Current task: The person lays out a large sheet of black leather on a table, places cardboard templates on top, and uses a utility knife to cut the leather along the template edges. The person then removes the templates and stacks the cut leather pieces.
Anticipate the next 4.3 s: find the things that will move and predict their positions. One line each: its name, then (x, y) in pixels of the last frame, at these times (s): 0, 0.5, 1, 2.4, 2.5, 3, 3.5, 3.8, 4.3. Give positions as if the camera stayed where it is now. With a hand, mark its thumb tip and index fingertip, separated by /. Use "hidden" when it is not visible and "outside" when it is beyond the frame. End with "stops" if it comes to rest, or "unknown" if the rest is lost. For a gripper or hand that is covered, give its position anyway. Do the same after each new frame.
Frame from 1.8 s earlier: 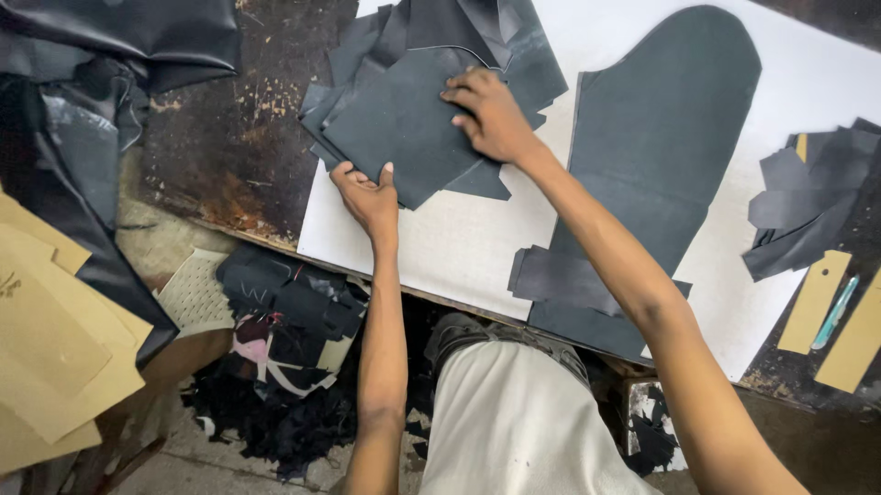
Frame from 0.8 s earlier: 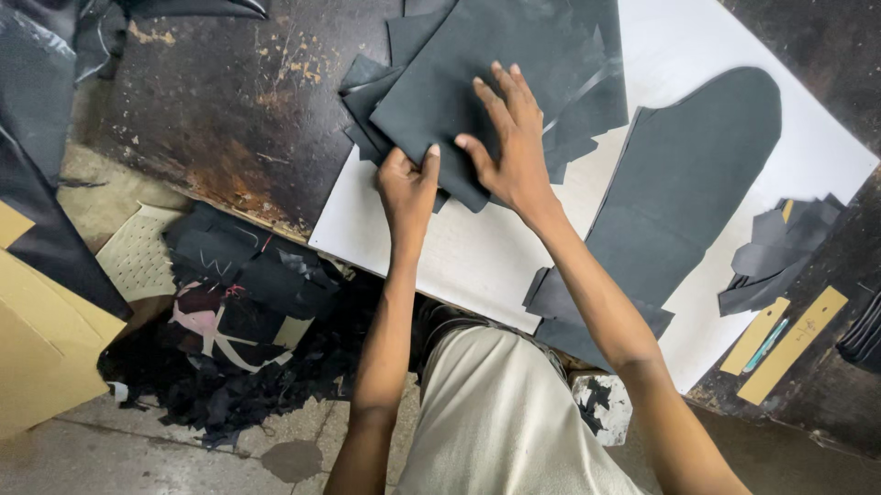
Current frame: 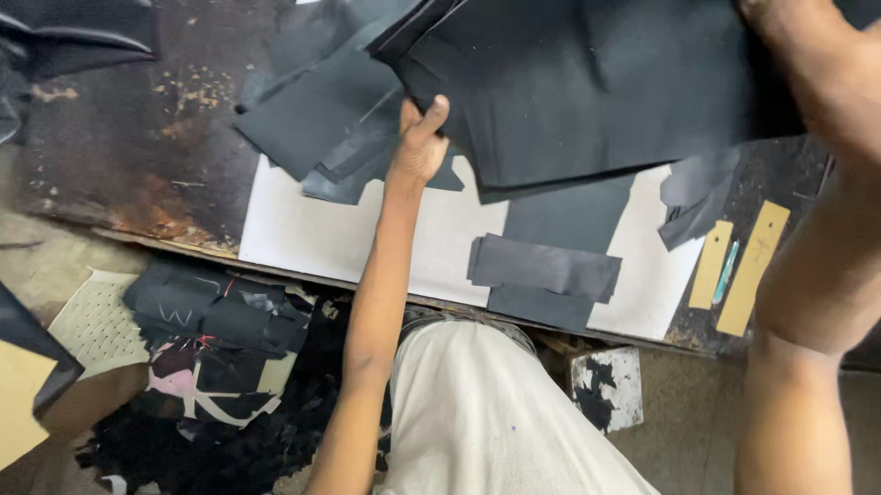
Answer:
stack of wide dark leather panels: (592, 85) (594, 253) (529, 245) (534, 235) (534, 235) hidden hidden hidden hidden
dark leather panels with a curved cutout: (319, 107) (319, 107) (319, 107) (595, 134) (628, 181) (547, 262) (532, 263) stops
stack of long dark leather panels: hidden hidden hidden (364, 131) (364, 131) (364, 131) (364, 131) (364, 131) (379, 112)
left hand: (443, 103)/(434, 62) (512, 231)/(503, 191) (368, 198)/(355, 171) (465, 195)/(444, 100) (497, 224)/(511, 180) (516, 247)/(520, 213) (396, 209)/(401, 182) (291, 199)/(283, 186) (478, 180)/(474, 160)
right hand: (717, 39)/outside (647, 280)/(663, 252) (567, 279)/(589, 253) (645, 106)/(663, 88) (709, 153)/(731, 140) (627, 291)/(657, 281) (584, 282)/(596, 263) (583, 215)/(595, 203) (474, 55)/(491, 31)

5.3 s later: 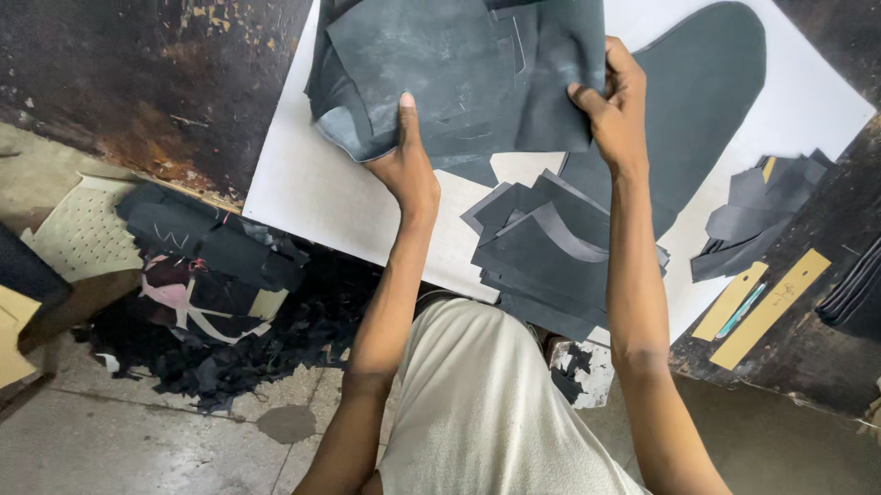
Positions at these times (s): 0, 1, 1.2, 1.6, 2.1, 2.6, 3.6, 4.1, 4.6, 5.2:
stack of long dark leather panels: (461, 80) (594, 235) (577, 230) (622, 182) stops
bunch of small gray-black leather pieces: hidden hidden hidden hidden (623, 191) (635, 177) (642, 189) (597, 255) (572, 250) (578, 253)
bunch of angular dark leather pieces: hidden (454, 125) (454, 125) (454, 125) (454, 125) (454, 125) (454, 125) (454, 125) (454, 125) (431, 95)
left hand: (407, 103)/(375, 95) (631, 169)/(636, 123) (612, 173)/(621, 122) (569, 150)/(596, 119) (526, 268)/(531, 236) (534, 270)/(536, 243) (545, 201)/(548, 188) (370, 257)/(366, 249) (358, 211)/(352, 198) (395, 91)/(404, 96)
right hand: (574, 92)/(574, 53) (536, 309)/(531, 314) (537, 297)/(524, 318) (552, 320)/(542, 319) (548, 246)/(573, 204) (587, 212)/(591, 181) (631, 223)/(644, 188) (638, 278)/(663, 261) (571, 261)/(584, 242) (432, 112)/(441, 81)

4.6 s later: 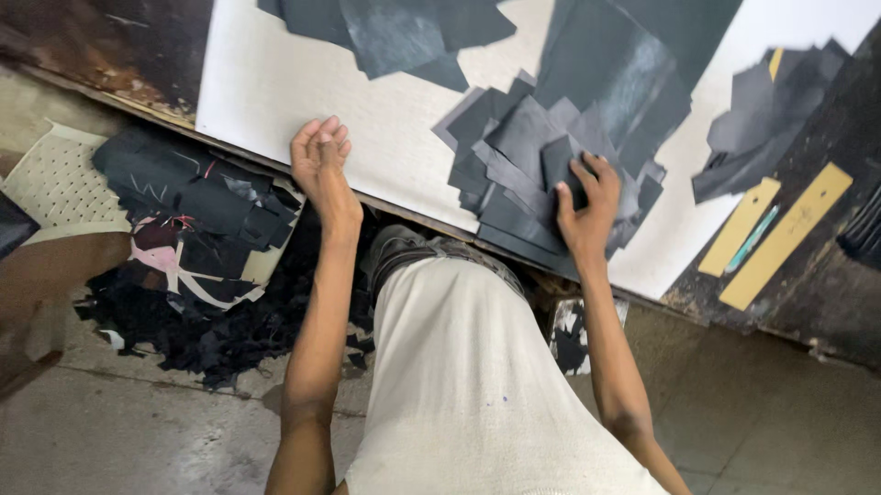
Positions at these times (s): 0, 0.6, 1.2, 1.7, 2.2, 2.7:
bunch of angular dark leather pieces: (392, 30) outside outside outside (620, 189) (595, 203)
left hand: (325, 134)/(320, 123) outside (355, 21)/(369, 28) (378, 6)/outside (604, 263)/(641, 217) (559, 259)/(583, 223)
right hand: (559, 184)/(572, 160) (388, 1)/outside outside outside (640, 245)/(633, 222) (637, 276)/(642, 267)

